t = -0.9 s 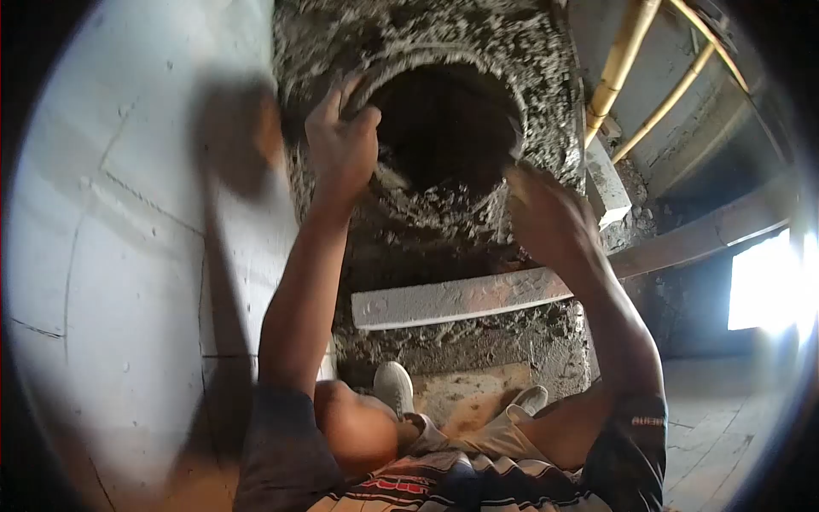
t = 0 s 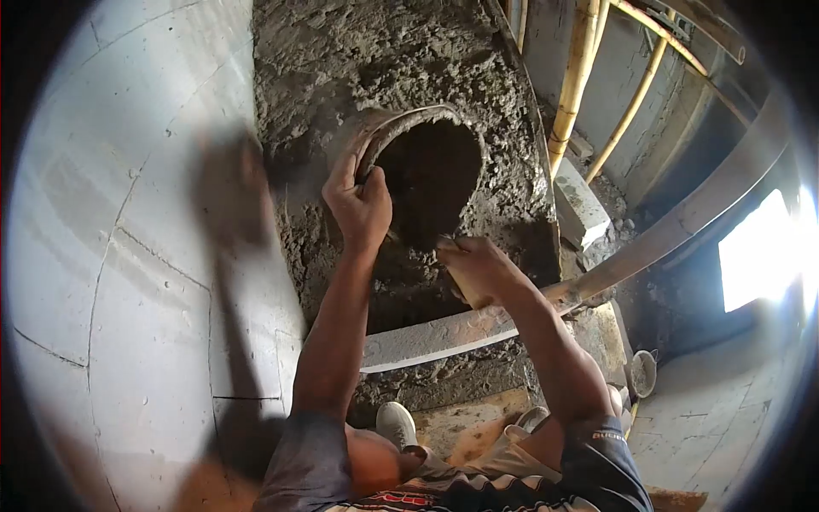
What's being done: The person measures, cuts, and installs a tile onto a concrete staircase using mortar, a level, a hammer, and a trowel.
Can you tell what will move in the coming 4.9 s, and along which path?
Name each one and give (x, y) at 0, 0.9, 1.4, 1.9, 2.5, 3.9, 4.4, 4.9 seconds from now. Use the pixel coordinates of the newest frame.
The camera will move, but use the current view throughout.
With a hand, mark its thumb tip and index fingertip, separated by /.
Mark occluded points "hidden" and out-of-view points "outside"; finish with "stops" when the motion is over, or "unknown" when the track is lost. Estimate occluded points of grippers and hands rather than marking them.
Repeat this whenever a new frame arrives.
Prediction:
mortar-caked dark bucket: (416, 177) (415, 176) (325, 162) (312, 173) (328, 151) (315, 149) (327, 133) (358, 142)
wooden-handled trowel: (445, 246) (419, 217) (458, 190) (431, 216) (356, 214) (360, 188) (359, 171) (380, 181)
left hand: (370, 166)/(361, 136) (385, 187)/(380, 164) (286, 163)/(272, 149) (285, 174)/(277, 155) (303, 172)/(296, 155) (280, 165)/(268, 141) (275, 161)/(259, 137) (317, 165)/(311, 137)
right hand: (446, 257)/(449, 258) (426, 213)/(417, 227) (466, 203)/(463, 198) (453, 256)/(451, 227) (359, 225)/(357, 216) (384, 209)/(371, 189) (382, 197)/(382, 180) (370, 208)/(367, 201)

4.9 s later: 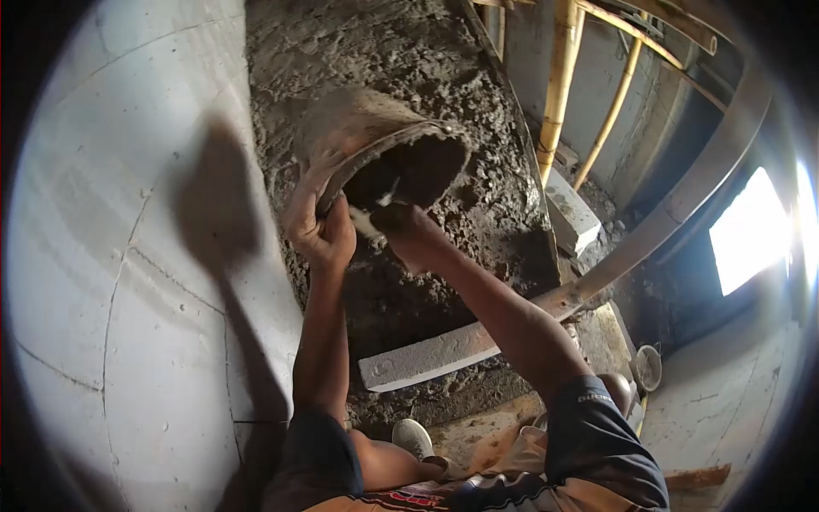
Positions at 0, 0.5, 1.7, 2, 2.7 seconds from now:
mortar-caked dark bucket: (381, 160) (347, 173) (658, 345) (633, 331) (641, 329)
wooden-handled trowel: (386, 201) (464, 205) (586, 437) (592, 434) (592, 434)
left hand: (334, 185)/(327, 157) (285, 179)/(269, 176) (641, 311)/(641, 301) (609, 318)/(599, 305) (606, 364)/(618, 334)
right hand: (380, 226)/(376, 220) (453, 265)/(460, 256) (586, 443)/(586, 450) (628, 399)/(634, 403) (652, 403)/(639, 409)

